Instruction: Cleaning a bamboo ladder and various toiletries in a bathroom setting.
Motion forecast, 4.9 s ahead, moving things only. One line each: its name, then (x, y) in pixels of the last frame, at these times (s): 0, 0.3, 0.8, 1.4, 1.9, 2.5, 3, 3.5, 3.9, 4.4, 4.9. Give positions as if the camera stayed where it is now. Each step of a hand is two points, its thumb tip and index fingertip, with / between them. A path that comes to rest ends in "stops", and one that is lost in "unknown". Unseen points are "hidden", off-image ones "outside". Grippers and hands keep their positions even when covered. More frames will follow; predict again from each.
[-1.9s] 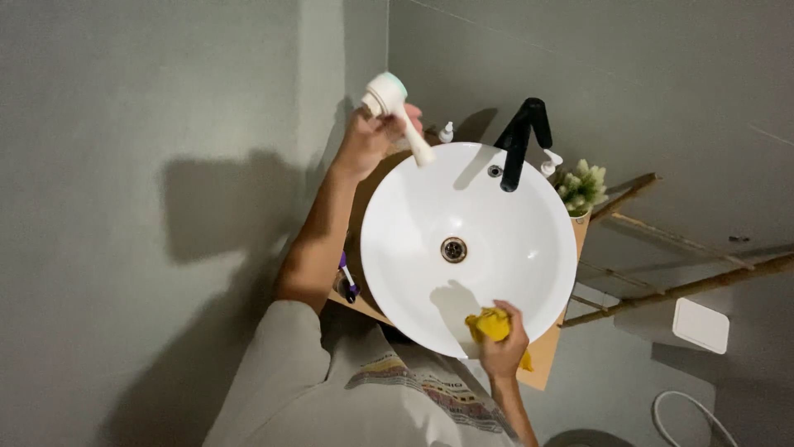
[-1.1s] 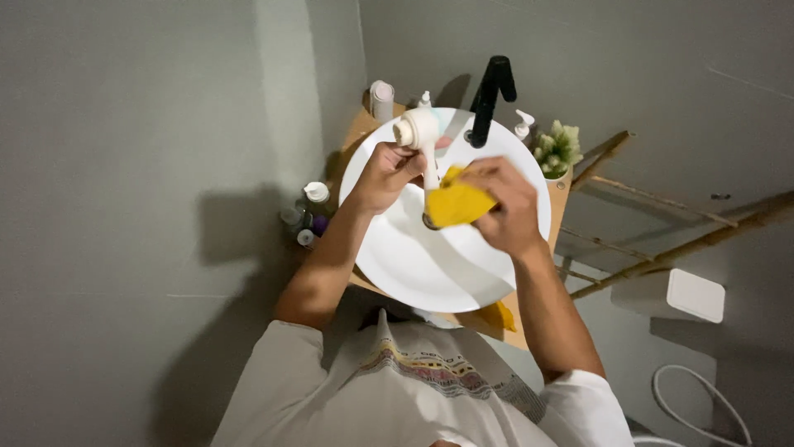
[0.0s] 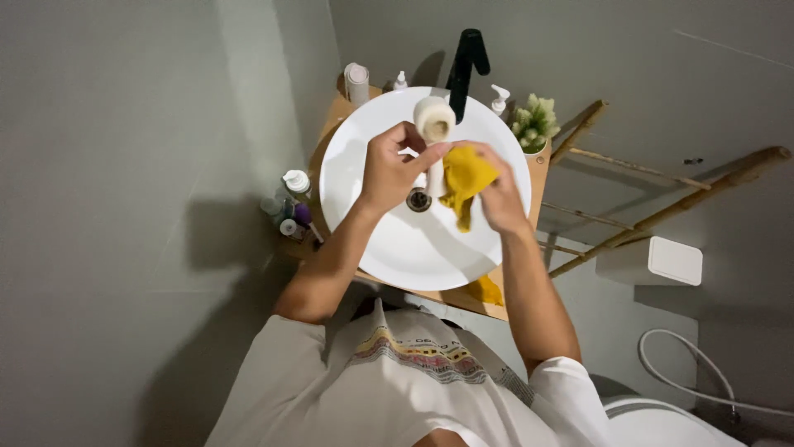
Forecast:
white facial cleansing brush with mint pad: (434, 140) (448, 150) (437, 152) (453, 160) (463, 180) (468, 195) (464, 192) (455, 194) (457, 203) (455, 208) (453, 208)
yellow cleaning cloth: (466, 179) (452, 206) (441, 205) (536, 159) (518, 156) (547, 167) (546, 184) (502, 208) (489, 164) (513, 164) (535, 164)
left hand: (442, 148)/(433, 145) (444, 166)/(424, 158) (438, 171)/(434, 158) (444, 179)/(443, 157) (449, 198)/(453, 178) (451, 209)/(456, 184) (449, 209)/(451, 183) (444, 212)/(447, 188) (447, 219)/(449, 199) stops
right hand: (467, 172)/(460, 149) (456, 198)/(439, 183) (437, 205)/(426, 184) (532, 159)/(538, 130) (506, 159)/(502, 130) (552, 150)/(553, 126) (557, 167)/(551, 143) (499, 200)/(492, 183) (504, 175)/(502, 157) (510, 163)/(516, 151) (531, 159)/(541, 149)

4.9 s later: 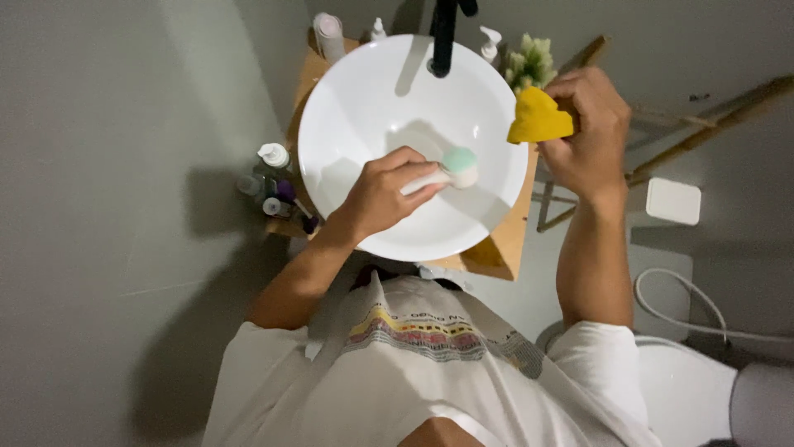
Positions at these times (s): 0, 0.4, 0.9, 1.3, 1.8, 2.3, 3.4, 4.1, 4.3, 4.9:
white facial cleansing brush with mint pad: (447, 174) (451, 181) (449, 174) (450, 183) (447, 182) (468, 215) (323, 63) (315, 63) (324, 74) (324, 74)
yellow cleaning cloth: (538, 118) (504, 125) (532, 135) (537, 135) (489, 137) (514, 192) (491, 193) (490, 211) (491, 213) (489, 227)
pink and white pump bottle: (377, 30) (377, 30) (377, 30) (377, 30) (377, 30) (377, 30) (377, 30) (377, 30) (377, 30) (390, 19)
left hand: (437, 191)/(439, 168) (441, 195)/(441, 174) (433, 187)/(438, 192) (441, 196)/(442, 185) (440, 196)/(435, 173) (463, 218)/(464, 203) (325, 68)/(313, 54) (318, 81)/(302, 66) (328, 87)/(321, 84) (417, 42)/(402, 29)
right hand: (534, 112)/(546, 100) (496, 146)/(505, 113) (529, 127)/(527, 116) (528, 125)/(530, 110) (482, 151)/(491, 110) (501, 187)/(498, 181) (493, 184)/(493, 180) (493, 201)/(493, 196) (497, 208)/(495, 202) (494, 223)/(496, 217)

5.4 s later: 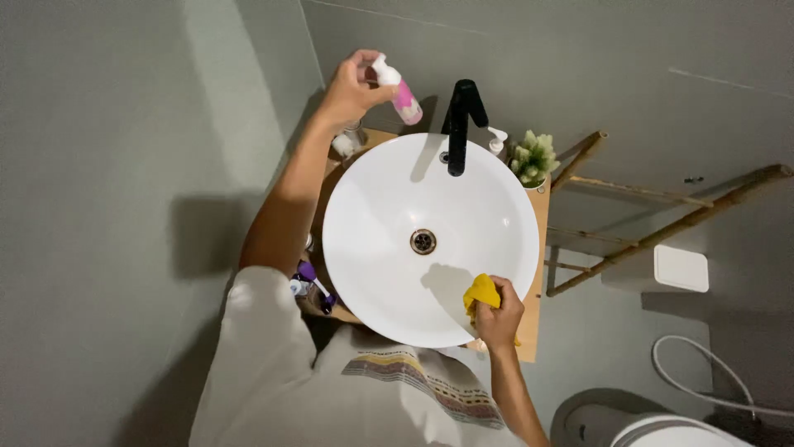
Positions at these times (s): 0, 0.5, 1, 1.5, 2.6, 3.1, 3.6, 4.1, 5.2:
yellow cleaning cloth: (481, 294) (501, 208) (513, 233) (515, 260) (500, 282) (495, 282) (491, 287) (482, 285) (512, 293)
pink and white pump bottle: (398, 92) (468, 201) (474, 247) (476, 269) (472, 269) (468, 263) (471, 257) (465, 250) (467, 275)
left hand: (396, 97)/(383, 65) (481, 194)/(457, 189) (478, 294)/(469, 217) (477, 317)/(467, 238) (475, 322)/(468, 235) (462, 288)/(468, 231) (469, 285)/(471, 255) (453, 264)/(465, 246) (466, 305)/(471, 266)
right hand: (487, 290)/(489, 281) (517, 198)/(504, 175) (520, 220)/(482, 199) (516, 246)/(473, 221) (502, 268)/(487, 244) (498, 268)/(479, 247) (480, 272)/(483, 234) (478, 286)/(481, 231) (530, 290)/(502, 240)

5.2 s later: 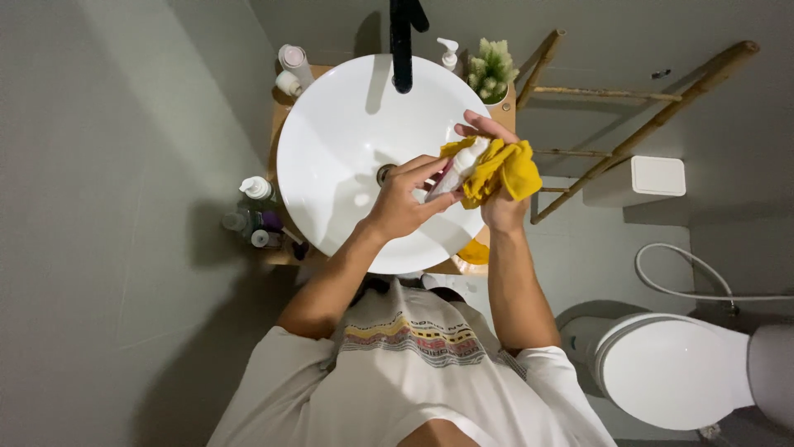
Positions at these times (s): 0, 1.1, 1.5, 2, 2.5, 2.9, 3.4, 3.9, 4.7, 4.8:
yellow cleaning cloth: (500, 170) (507, 170) (487, 206) (510, 193) (506, 170) (504, 182) (505, 200) (506, 185) (497, 197) (502, 202)
pink and white pump bottle: (455, 171) (452, 171) (436, 152) (451, 165) (455, 192) (458, 199) (468, 195) (462, 186) (461, 197) (460, 201)
left hand: (458, 198)/(456, 159) (462, 193)/(444, 159) (442, 172)/(427, 142) (452, 188)/(444, 154) (458, 211)/(461, 173) (459, 213)/(461, 177) (454, 210)/(463, 177) (454, 206)/(454, 178) (447, 203)/(461, 188) (446, 200)/(464, 201)
right hand: (516, 159)/(482, 119) (509, 155)/(505, 147) (482, 198)/(475, 189) (526, 167)/(525, 156) (513, 172)/(508, 154) (496, 168)/(495, 158) (494, 183)/(490, 168) (495, 172)/(493, 163) (486, 179)/(473, 170) (487, 186)/(475, 170)

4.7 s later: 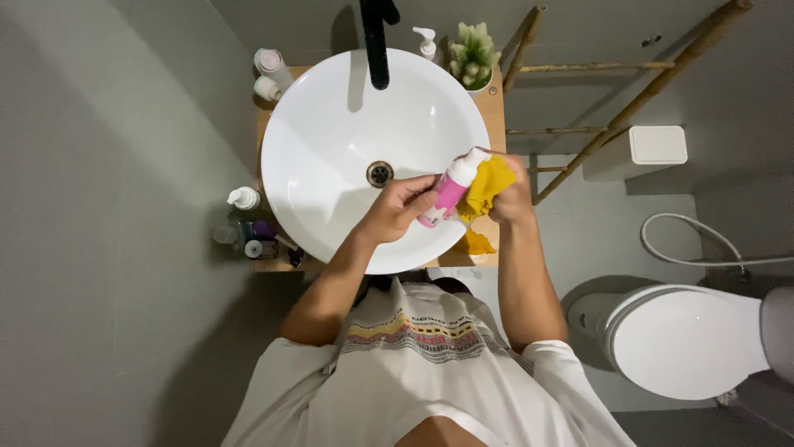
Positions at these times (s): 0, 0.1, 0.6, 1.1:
yellow cleaning cloth: (488, 186) (493, 191) (513, 170) (484, 193)
pink and white pump bottle: (450, 189) (450, 193) (450, 204) (441, 204)
left hand: (437, 196)/(450, 180) (435, 194)/(454, 193) (439, 192)/(455, 202) (431, 196)/(449, 208)
right hand: (475, 169)/(461, 160) (476, 176)/(462, 160) (516, 152)/(483, 146) (478, 184)/(467, 172)

